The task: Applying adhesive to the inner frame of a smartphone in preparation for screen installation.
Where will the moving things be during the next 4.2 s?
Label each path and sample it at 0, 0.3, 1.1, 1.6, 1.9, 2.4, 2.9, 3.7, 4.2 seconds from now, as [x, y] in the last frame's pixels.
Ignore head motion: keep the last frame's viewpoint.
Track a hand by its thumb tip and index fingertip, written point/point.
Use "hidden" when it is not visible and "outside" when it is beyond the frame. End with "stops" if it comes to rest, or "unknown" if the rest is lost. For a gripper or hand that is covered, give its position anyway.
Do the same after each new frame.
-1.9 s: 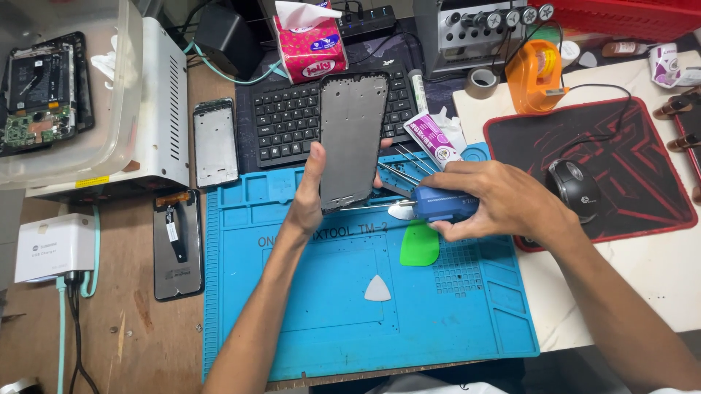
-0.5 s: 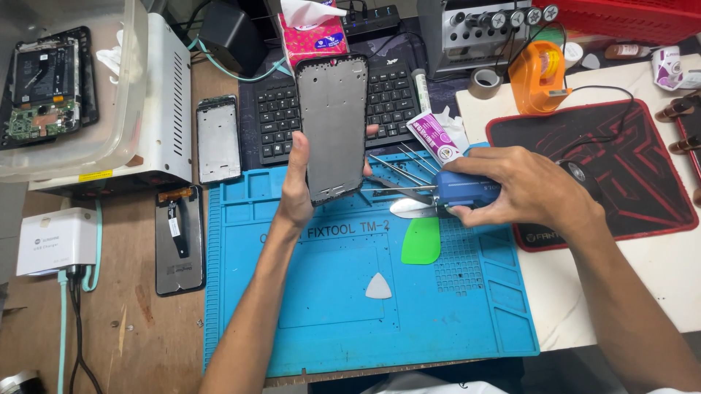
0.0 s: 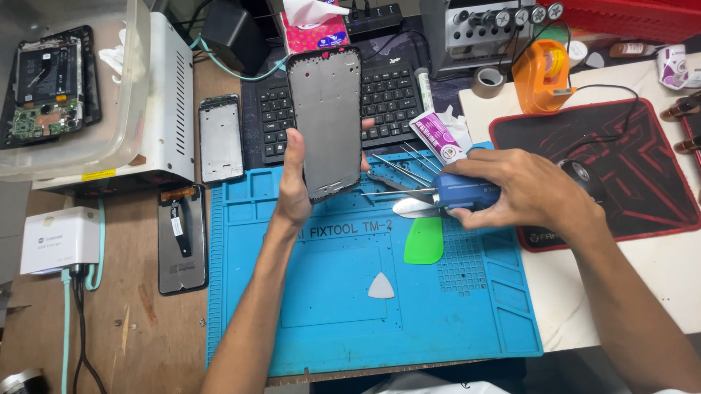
black phone frame with silver inner plate: [328, 124] [338, 126] [327, 123] [321, 121] [322, 122] [273, 143] [266, 143] [313, 114] [332, 119]
blue rotary glue remover tool with metal rod: [463, 192] [459, 191] [447, 194] [454, 184] [453, 185] [445, 178] [435, 191] [445, 188] [445, 189]
left hand: [293, 130]/[355, 108] [304, 133]/[366, 115] [292, 131]/[364, 101] [305, 150]/[354, 119] [308, 159]/[356, 125] [299, 146]/[295, 110] [294, 146]/[286, 109] [294, 142]/[353, 103] [324, 162]/[368, 125]
right hand: [458, 214]/[445, 178] [454, 214]/[441, 170] [439, 216]/[433, 176] [445, 208]/[440, 159] [445, 207]/[440, 159] [428, 196]/[430, 156] [417, 207]/[417, 170] [433, 207]/[430, 167] [434, 207]/[432, 168]

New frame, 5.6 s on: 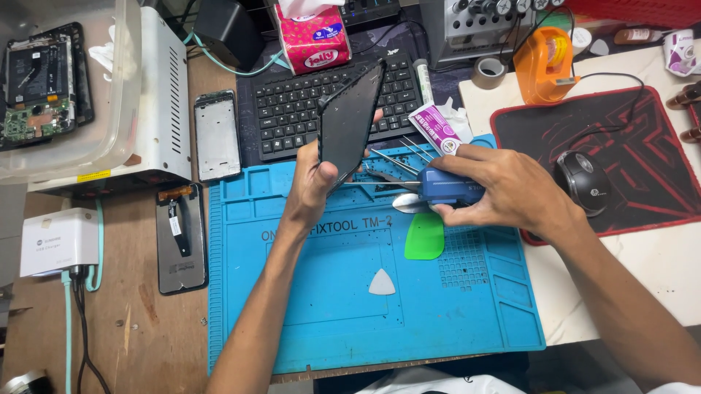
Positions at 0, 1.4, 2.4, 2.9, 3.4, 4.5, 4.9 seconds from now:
black phone frame with silver inner plate: [348, 124] [352, 129] [349, 130] [352, 132] [336, 124] [294, 121] [312, 123]
blue rotary glue remover tool with metal rod: [448, 187] [450, 192] [452, 193] [444, 196] [445, 192] [462, 167] [463, 168]
left hand: [334, 167]/[376, 145] [324, 144]/[380, 162] [314, 127]/[389, 120] [319, 130]/[392, 125] [306, 135]/[381, 120] [268, 115]/[334, 121] [270, 110]/[357, 130]
right hand: [436, 208]/[435, 170] [439, 215]/[436, 175] [442, 219]/[438, 180] [438, 222]/[431, 183] [436, 217]/[431, 177] [448, 193]/[451, 145] [448, 194]/[449, 146]

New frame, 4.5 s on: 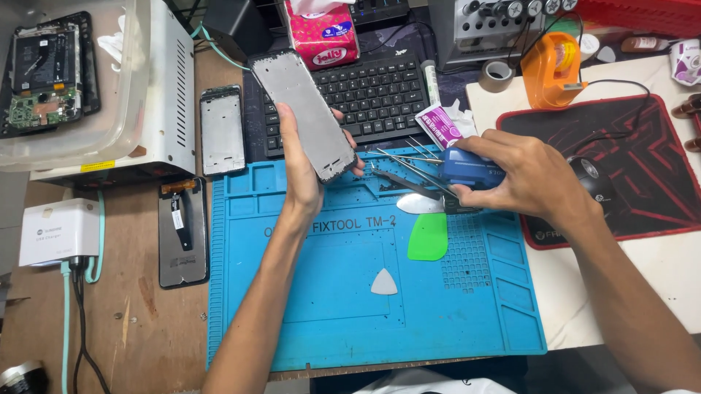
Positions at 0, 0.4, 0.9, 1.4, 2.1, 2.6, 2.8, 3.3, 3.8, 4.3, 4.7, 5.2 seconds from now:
black phone frame with silver inner plate: [305, 116] [323, 119] [327, 116] [328, 115] [332, 117] [315, 116] [317, 113] [329, 113] [336, 120] [334, 120] [336, 121] [347, 127]
blue rotary glue remover tool with metal rod: [470, 169] [471, 169] [472, 169] [471, 172] [476, 171] [475, 170] [481, 167] [484, 163] [479, 171] [476, 171] [474, 165] [469, 170]
left hand: [279, 109]/[343, 118] [282, 104]/[367, 128] [282, 103]/[375, 127] [285, 103]/[376, 126] [286, 104]/[381, 129] [341, 136]/[371, 123] [349, 133]/[363, 120] [347, 131]/[342, 128] [351, 138]/[339, 134] [351, 140]/[344, 130] [342, 123]/[350, 119] [326, 116]/[370, 126]
right hand: [455, 194]/[459, 146] [455, 195]/[458, 147] [456, 194]/[461, 146] [456, 195]/[459, 147] [462, 195]/[462, 150] [460, 193]/[462, 148] [469, 188]/[474, 148] [471, 181]/[473, 138] [466, 192]/[464, 145] [463, 194]/[463, 147] [462, 187]/[463, 144] [456, 193]/[462, 146]

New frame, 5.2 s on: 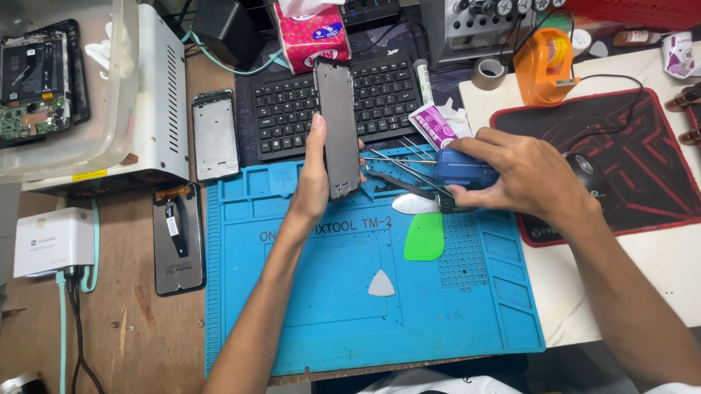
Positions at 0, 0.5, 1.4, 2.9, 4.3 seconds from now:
black phone frame with silver inner plate: [338, 129] [342, 129] [346, 130] [353, 134] [342, 131]
left hand: [317, 119]/[362, 128] [326, 123]/[354, 113] [328, 122]/[370, 135] [336, 127]/[368, 118] [323, 122]/[366, 127]

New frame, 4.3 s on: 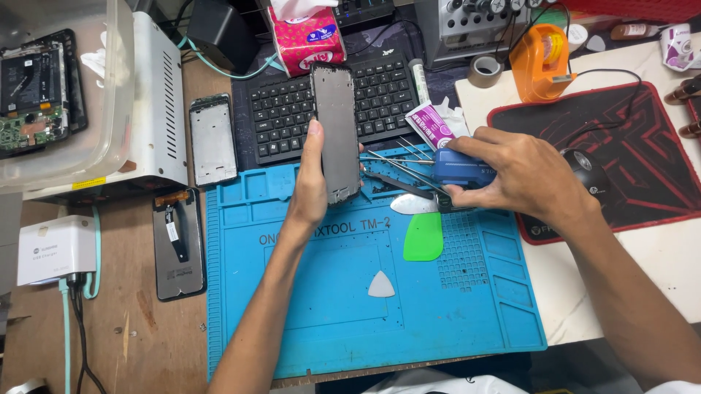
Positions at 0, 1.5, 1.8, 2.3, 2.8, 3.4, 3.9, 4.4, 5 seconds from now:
black phone frame with silver inner plate: [336, 134] [376, 185] [379, 153] [356, 146] [336, 167] stops
blue rotary glue remover tool with metal rod: [460, 169] [470, 172] [474, 164] [447, 194] [469, 147] [469, 150] [462, 161] [467, 152] [463, 159]
left hand: [316, 126]/[361, 129] [355, 144]/[413, 190] [353, 148]/[399, 171] [364, 143]/[378, 119] [306, 126]/[360, 113] [335, 128]/[377, 124] [317, 124]/[367, 114] [324, 125]/[370, 119] [324, 124]/[372, 118]
right hand: [447, 193]/[453, 147] [478, 167]/[439, 149] [481, 152]/[443, 142] [439, 190]/[411, 183] [448, 169]/[461, 124] [453, 169]/[462, 128] [446, 183]/[454, 140] [452, 172]/[458, 131] [447, 181]/[454, 137]

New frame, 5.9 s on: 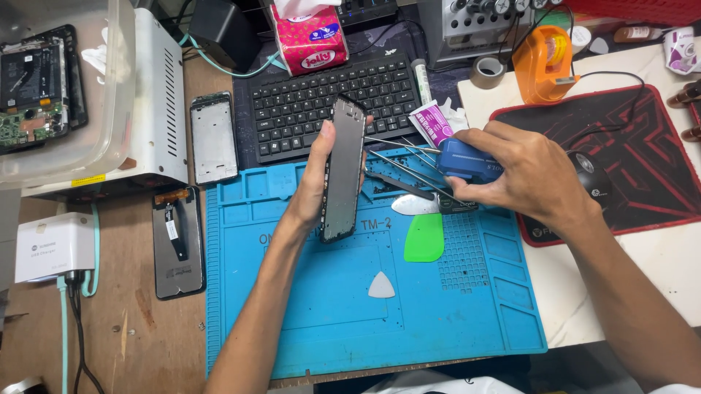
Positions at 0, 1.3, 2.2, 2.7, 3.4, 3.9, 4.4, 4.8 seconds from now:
blue rotary glue remover tool with metal rod: [467, 162] [467, 162] [468, 163] [467, 163] [465, 167] [465, 166] [461, 172] [457, 177]
left hand: [327, 123]/[375, 117] [323, 123]/[373, 119] [326, 125]/[375, 117] [326, 125]/[374, 117] [322, 124]/[370, 115] [320, 123]/[371, 114] [317, 121]/[367, 112] [309, 119]/[362, 112]
right hand: [450, 186]/[458, 138] [450, 183]/[459, 139] [451, 184]/[460, 140] [451, 185]/[459, 141] [448, 190]/[456, 145] [448, 192]/[456, 144] [446, 196]/[451, 150] [446, 202]/[446, 150]

